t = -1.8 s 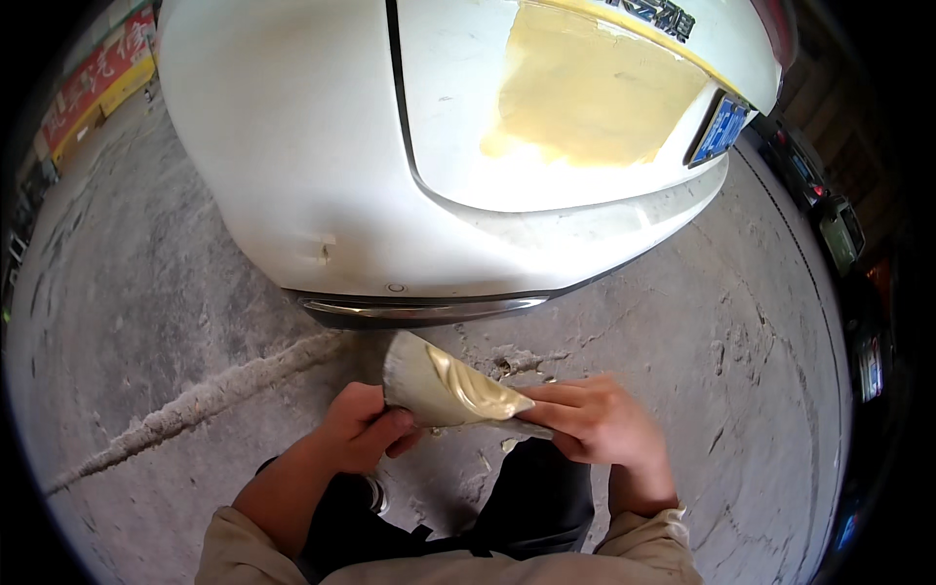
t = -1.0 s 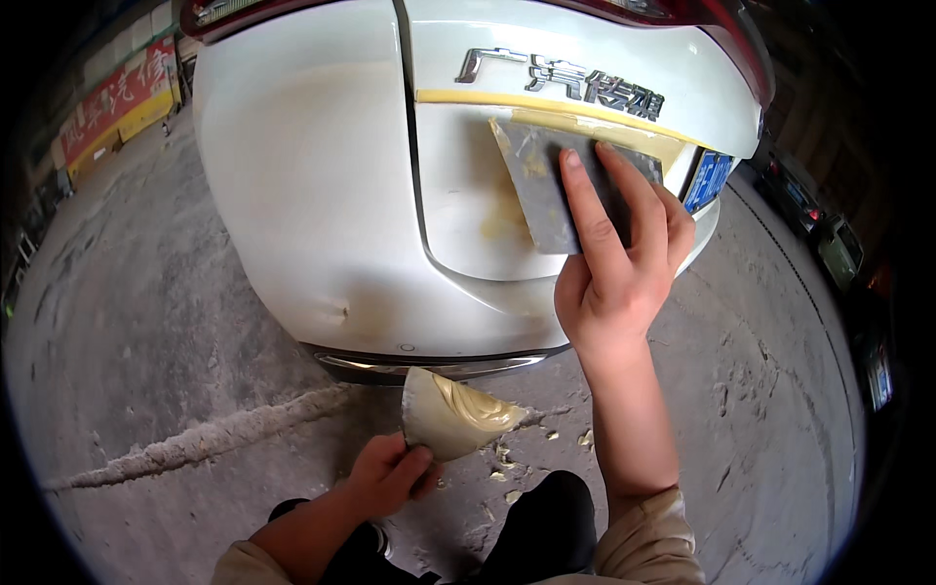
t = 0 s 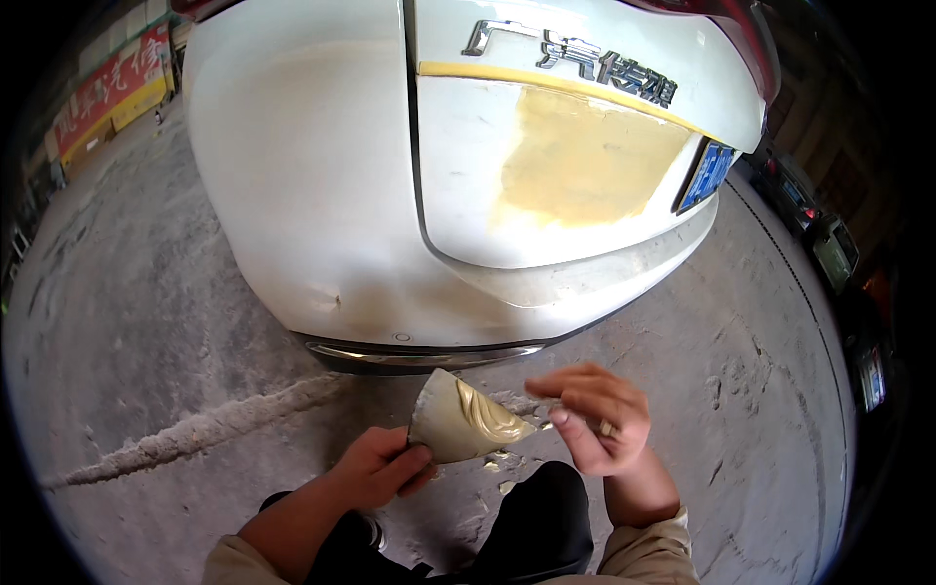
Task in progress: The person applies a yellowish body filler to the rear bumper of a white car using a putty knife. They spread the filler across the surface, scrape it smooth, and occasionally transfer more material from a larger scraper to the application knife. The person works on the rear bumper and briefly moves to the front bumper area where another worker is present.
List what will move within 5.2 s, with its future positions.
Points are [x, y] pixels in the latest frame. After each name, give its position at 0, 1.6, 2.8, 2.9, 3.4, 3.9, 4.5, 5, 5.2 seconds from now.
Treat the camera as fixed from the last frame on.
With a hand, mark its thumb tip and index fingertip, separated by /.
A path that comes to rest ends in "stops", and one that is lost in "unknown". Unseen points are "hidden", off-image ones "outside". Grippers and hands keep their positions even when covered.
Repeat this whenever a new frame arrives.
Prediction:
triangular putty knife with handle: [459, 421] [433, 413] [417, 359] [425, 357] [357, 346] [358, 350] stops
flat rectangular metal scraper: [538, 409] [600, 158] [497, 394] [488, 382] [608, 221] [597, 203] [560, 215] [570, 271] [566, 181]
left hand: [424, 450]/[428, 469] [410, 439]/[425, 451] [409, 408]/[416, 417] [411, 409]/[419, 422] [355, 385]/[369, 392] [353, 389]/[368, 394] [351, 394]/[366, 400] stops
right hand: [559, 419]/[548, 388] [613, 200]/[599, 132] [509, 419]/[485, 390] [505, 412]/[476, 381] [609, 252]/[607, 197] [597, 226]/[591, 179] [560, 237]/[552, 195] [565, 290]/[558, 246] [579, 225]/[560, 149]

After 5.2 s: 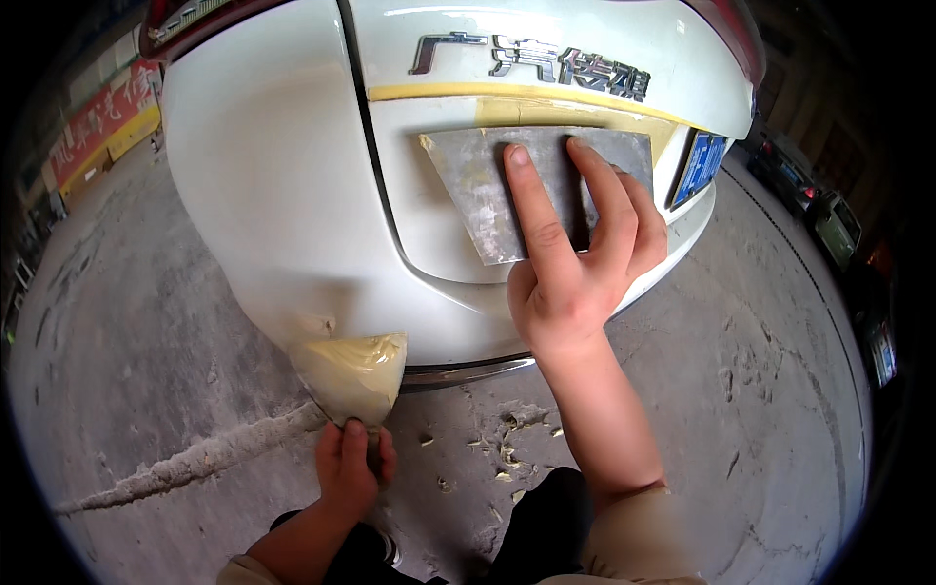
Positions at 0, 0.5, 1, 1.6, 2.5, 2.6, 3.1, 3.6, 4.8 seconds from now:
triangular putty knife with handle: [354, 379] [346, 377] [352, 385] [438, 444] [437, 435] [467, 439] [479, 423] [482, 497] [456, 430]
flat rectangular metal scraper: [537, 190] [511, 218] [504, 283] [526, 467] [564, 416] [602, 405] [559, 435] [528, 494] [529, 412]
left hand: [349, 416]/[369, 422] [342, 414]/[359, 413] [350, 422]/[367, 421] [416, 465]/[421, 478] [416, 459]/[429, 465] [438, 461]/[442, 474] [455, 450]/[468, 456] [460, 496]/[472, 514] [444, 455]/[452, 458]
right hand: [557, 234]/[525, 157] [512, 240]/[496, 195] [515, 306]/[493, 267] [537, 464]/[513, 453] [557, 451]/[559, 419] [579, 437]/[593, 410] [557, 456]/[556, 428] [535, 500]/[506, 479] [532, 422]/[530, 408]

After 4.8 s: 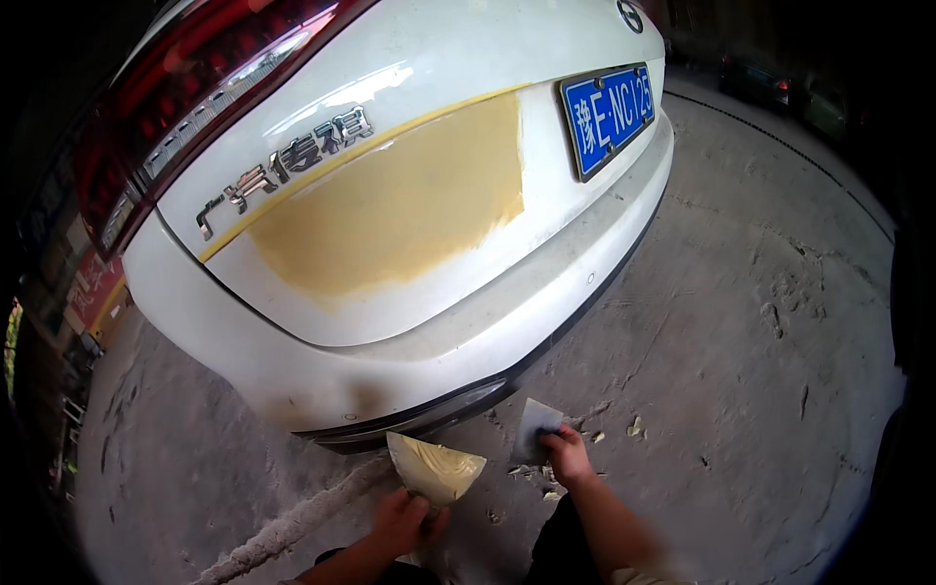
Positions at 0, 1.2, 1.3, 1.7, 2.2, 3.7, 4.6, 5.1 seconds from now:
triangular putty knife with handle: [433, 469] [475, 479] [473, 478] [459, 475] [435, 456] [516, 471] [479, 449] [491, 439]
flat rectangular metal scraper: [538, 431] [538, 454] [534, 458] [540, 453] [519, 467] [567, 469] [552, 475] [531, 453]
left hand: [421, 494]/[439, 495] [476, 516]/[480, 497] [473, 516]/[476, 496] [467, 514]/[465, 496] [453, 495]/[451, 490] [483, 503]/[479, 521] [466, 488]/[474, 490] [491, 497]/[497, 487]
right hand: [544, 441]/[539, 428] [542, 455]/[535, 444] [540, 458]/[533, 447] [546, 449]/[540, 442] [535, 454]/[523, 445] [568, 482]/[551, 465] [574, 491]/[556, 468] [547, 483]/[520, 456]

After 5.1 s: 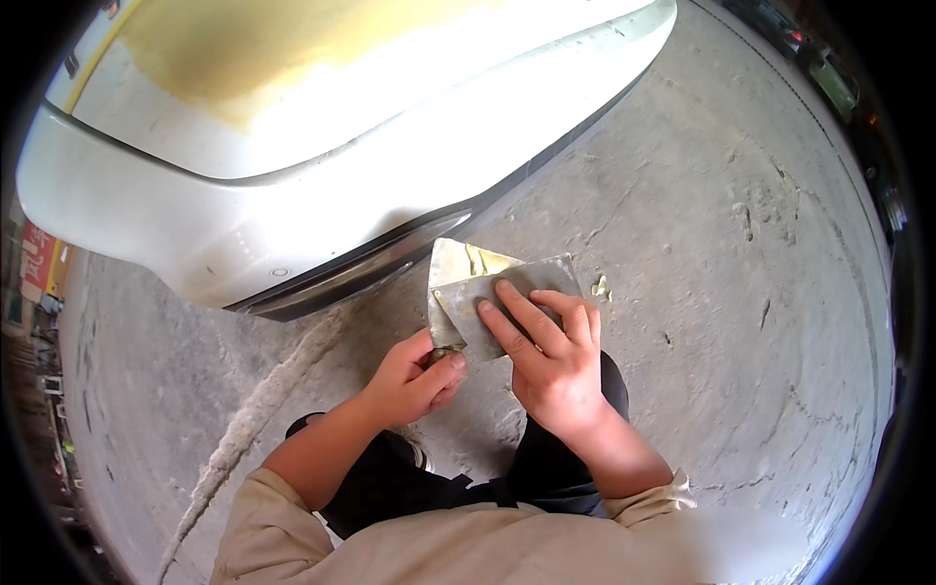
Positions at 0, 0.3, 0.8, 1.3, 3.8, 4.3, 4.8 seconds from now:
triangular putty knife with handle: [455, 285] [394, 278] [442, 425] hidden hidden hidden hidden
flat rectangular metal scraper: [509, 304] [545, 302] [618, 241] outside [148, 143] hidden hidden
left hand: [458, 360]/[464, 348] [399, 338]/[414, 329] [385, 460]/[442, 475] unknown
right hand: [528, 344]/[497, 307] [554, 333]/[545, 306] [629, 263]/[630, 231] [587, 0]/outside [104, 193]/[120, 137] unknown

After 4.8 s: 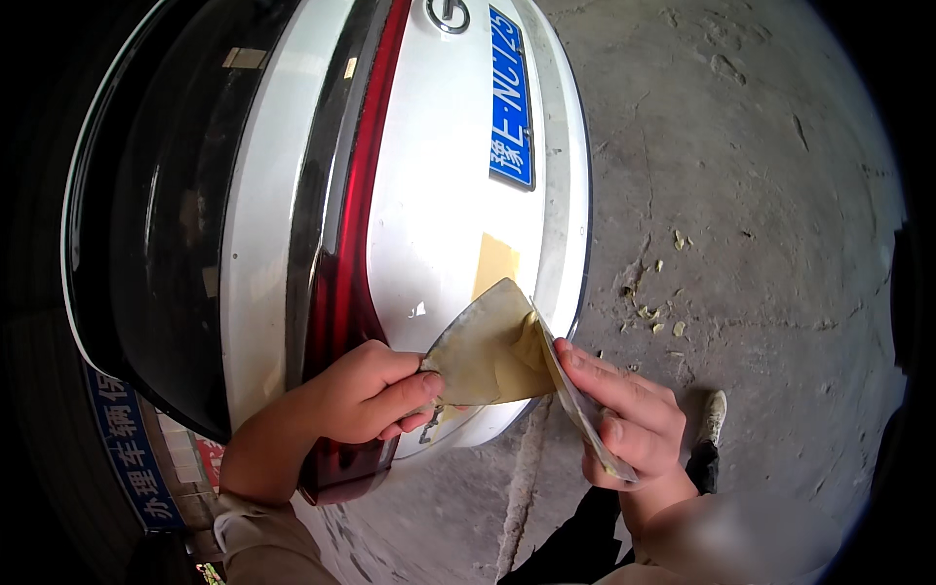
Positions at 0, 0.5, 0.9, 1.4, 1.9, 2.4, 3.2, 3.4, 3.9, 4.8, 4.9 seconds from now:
triangular putty knife with handle: [488, 352] [466, 338] [250, 226] [269, 309] [253, 326] [240, 341] [211, 338] [261, 299] [475, 351] [271, 237] [272, 237]
flat rectangular metal scraper: [582, 402] [567, 370] [519, 366] [511, 245] [496, 264] [499, 329] [479, 425] [576, 370] [631, 403] [498, 259] [496, 261]
left hand: [436, 383]/[448, 409] [418, 372]/[437, 395] [258, 288]/[325, 319] [256, 312]/[279, 316] [202, 334]/[211, 334] [221, 342]/[238, 338] [200, 332]/[231, 331] [257, 306]/[312, 325] [422, 381]/[437, 408] [253, 284]/[326, 287] [253, 284]/[326, 289]
right hand: [589, 441]/[585, 423] [581, 391]/[555, 354] [541, 379]/[527, 350] [533, 271]/[523, 245] [510, 286]/[502, 260] [515, 348]/[508, 321] [501, 434]/[492, 413] [578, 387]/[584, 363] [587, 402]/[598, 379] [521, 279]/[502, 251] [518, 280]/[499, 252]

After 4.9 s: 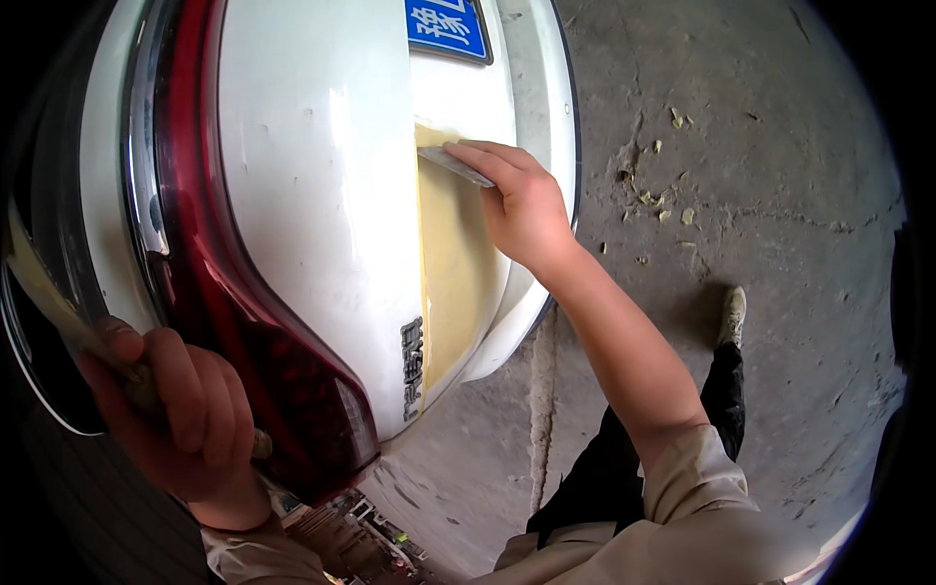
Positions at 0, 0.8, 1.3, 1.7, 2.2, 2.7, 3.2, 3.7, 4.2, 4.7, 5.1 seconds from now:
triangular putty knife with handle: [58, 300] hidden hidden [101, 389] outside hidden hidden outside outside hidden hidden
flat rectangular metal scraper: [458, 162] [471, 278] [462, 351] [468, 387] hidden hidden hidden hidden hidden hidden hidden
left hand: [85, 357]/[134, 343] [100, 359]/[149, 407] [141, 433]/[158, 409] [89, 364]/[125, 368] outside unknown
right hand: [494, 183]/[459, 150] [487, 291]/[474, 264] [452, 364]/[461, 340] [471, 401]/[466, 383] unknown

